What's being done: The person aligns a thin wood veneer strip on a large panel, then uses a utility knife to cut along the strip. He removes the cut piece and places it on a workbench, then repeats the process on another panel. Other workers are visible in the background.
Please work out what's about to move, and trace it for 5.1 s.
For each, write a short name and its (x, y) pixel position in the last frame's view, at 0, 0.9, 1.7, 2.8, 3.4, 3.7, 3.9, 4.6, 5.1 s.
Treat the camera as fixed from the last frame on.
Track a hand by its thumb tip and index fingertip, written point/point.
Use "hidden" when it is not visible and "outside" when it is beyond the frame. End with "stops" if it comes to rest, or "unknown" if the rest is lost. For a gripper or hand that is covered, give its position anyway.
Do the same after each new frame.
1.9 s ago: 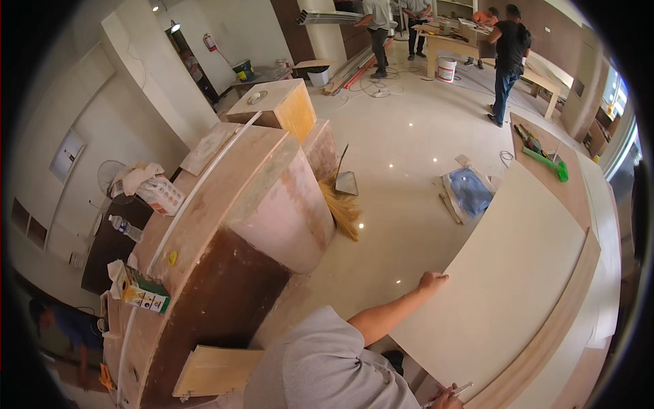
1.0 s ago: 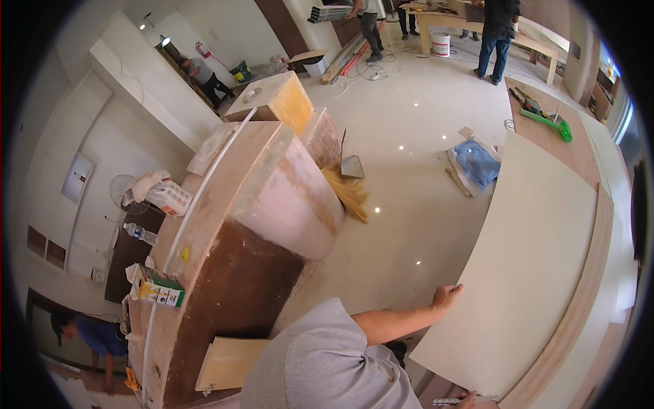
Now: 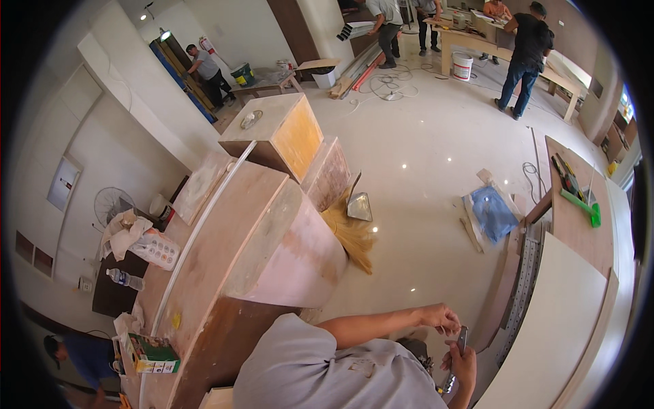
metal utility knife: (457, 356) (464, 176) (417, 95) (339, 64) (294, 72) (277, 71) (266, 76) (239, 81) (228, 83)
left hand: (459, 327)/(457, 330) (444, 158)/(445, 165) (403, 90)/(404, 95) (330, 67)/(331, 71) (287, 77)/(290, 79) (269, 73)/(271, 76) (259, 78)/(260, 80) (234, 86)/(235, 88) (223, 83)/(224, 85)
right hand: (455, 344)/(448, 345) (466, 181)/(469, 185) (419, 96)/(422, 98) (341, 62)/(339, 65) (296, 70)/(293, 73) (278, 71)/(276, 73) (268, 76)/(265, 77) (240, 80)/(238, 82) (227, 82)/(228, 83)

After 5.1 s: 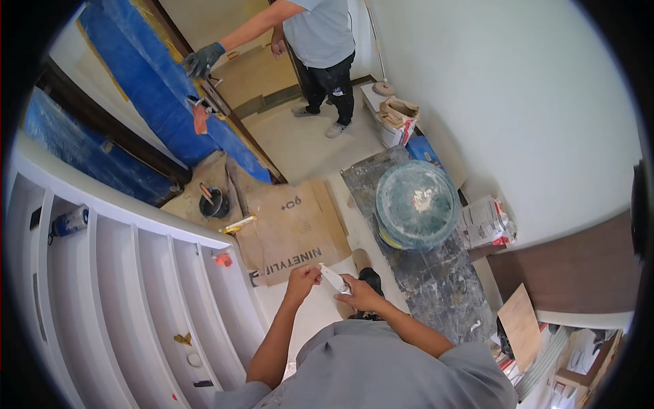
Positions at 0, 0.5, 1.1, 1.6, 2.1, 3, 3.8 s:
metal utility knife: (339, 283) (293, 214) (303, 152) (293, 175) (294, 251) (302, 236) (309, 241)
left hand: (320, 269)/(321, 276) (281, 266)/(283, 267) (286, 266)/(284, 268) (282, 275)/(281, 277) (279, 252)/(283, 254) (282, 245)/(281, 243) (287, 248)/(287, 244)
right hand: (336, 297)/(340, 278) (293, 225)/(291, 212) (308, 162)/(309, 157) (304, 183)/(305, 178) (289, 252)/(296, 260) (299, 244)/(304, 240) (308, 250)/(309, 247)

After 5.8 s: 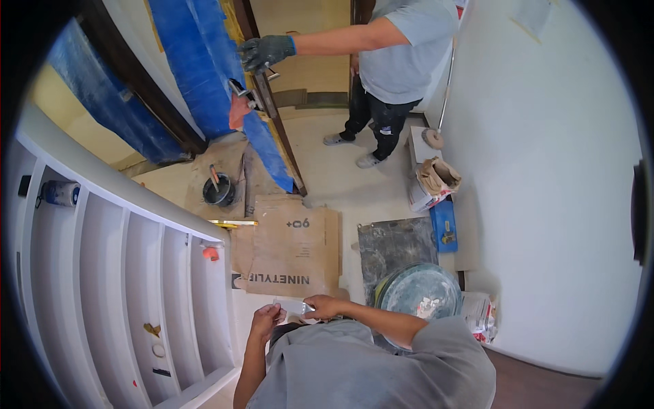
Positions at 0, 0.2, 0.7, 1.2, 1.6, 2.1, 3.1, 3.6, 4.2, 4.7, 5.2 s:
metal utility knife: (305, 308) (298, 307) (298, 305) (305, 305) (304, 305) (299, 303) (289, 299) (297, 299) (304, 303) (311, 304) (313, 308)
left hand: (277, 304)/(280, 309) (274, 303)/(278, 308) (272, 303)/(275, 302) (277, 302)/(279, 296) (274, 297)/(277, 296) (268, 293)/(273, 295) (256, 293)/(264, 291) (267, 296)/(271, 298) (273, 296)/(274, 288) (279, 298)/(282, 290) (283, 302)/(285, 298)
right hand: (304, 317)/(306, 312) (300, 316)/(305, 314) (296, 312)/(303, 314) (300, 308)/(306, 314) (303, 314)/(307, 313) (298, 312)/(301, 311) (287, 307)/(292, 304) (293, 307)/(299, 309) (300, 300)/(300, 313) (306, 302)/(307, 314) (309, 312)/(313, 317)

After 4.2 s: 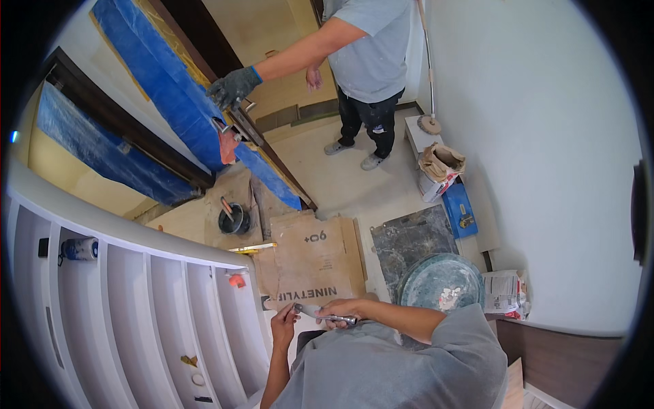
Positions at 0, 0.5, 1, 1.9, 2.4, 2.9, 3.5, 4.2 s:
metal utility knife: (322, 314) (329, 315) (332, 318) (362, 398) outside outside outside outside
left hand: (293, 311)/(294, 304) (299, 313)/(301, 305) (304, 316)/(305, 312) (351, 336)/(348, 338) (355, 408)/(352, 408) outside outside outside
right hand: (316, 312)/(320, 324) (323, 313)/(327, 324) (327, 322)/(334, 327) (359, 393)/(360, 393) outside outside outside outside

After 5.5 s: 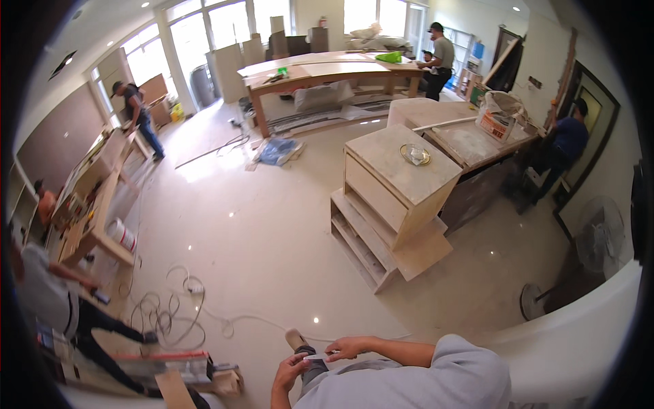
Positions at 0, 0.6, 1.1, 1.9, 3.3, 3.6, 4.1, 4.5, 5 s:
large cream laminate sheet: (329, 70) (329, 70) (329, 70) (329, 70) (329, 70) (329, 70) (336, 69) (342, 68) (349, 79)
metal utility knife: (322, 357) (285, 236) (272, 163) (321, 112) (370, 75) (371, 70) (349, 61) (351, 63) (379, 70)
left hand: (307, 359)/(308, 355) (273, 227)/(277, 231) (262, 162)/(264, 167) (315, 107)/(317, 111) (351, 72)/(352, 74) (343, 72)/(341, 72) unknown
right hand: (328, 359)/(330, 354) (284, 237)/(287, 245) (272, 162)/(277, 169) (317, 113)/(321, 115) (369, 75)/(369, 77) (371, 70)/(370, 71) (349, 61)/(347, 61) (347, 63)/(345, 63) (379, 70)/(377, 70)

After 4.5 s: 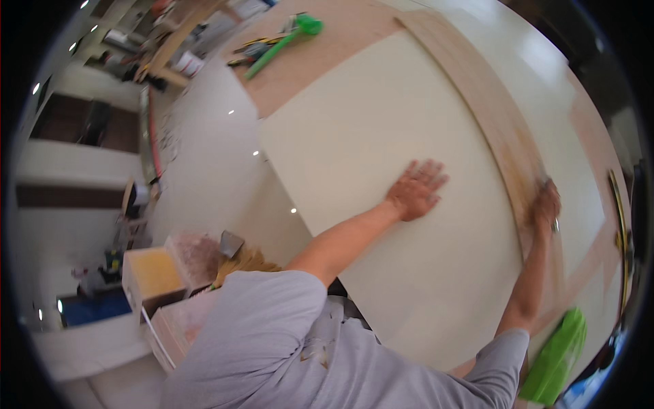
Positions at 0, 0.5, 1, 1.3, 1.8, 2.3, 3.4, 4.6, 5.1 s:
large cream laminate sheet: (409, 189) (430, 231) (438, 280) (431, 272) (394, 250) (397, 251) (465, 314) stops
metal utility knife: (552, 204) (472, 335) (459, 362) (450, 356) (444, 368) (443, 370) (533, 302) (474, 285) (480, 298)
long plywood strip: (501, 123) (501, 123) (501, 123) (501, 123) (501, 123) (501, 123) (498, 175) (403, 165) (427, 188)
left hand: (439, 198)/(447, 176) (428, 181)/(435, 161) (318, 207)/(306, 195) (323, 218)/(329, 217) (336, 229)/(343, 230) (367, 271)/(372, 271) (353, 269)/(340, 259) (397, 279)/(388, 280) (420, 312)/(411, 311)
right hand: (547, 190)/(548, 179) (475, 333)/(481, 325) (453, 364)/(463, 357) (437, 363)/(453, 358) (443, 362)/(462, 355) (440, 366)/(455, 360) (526, 307)/(529, 307) (465, 292)/(471, 279) (472, 307)/(476, 298)

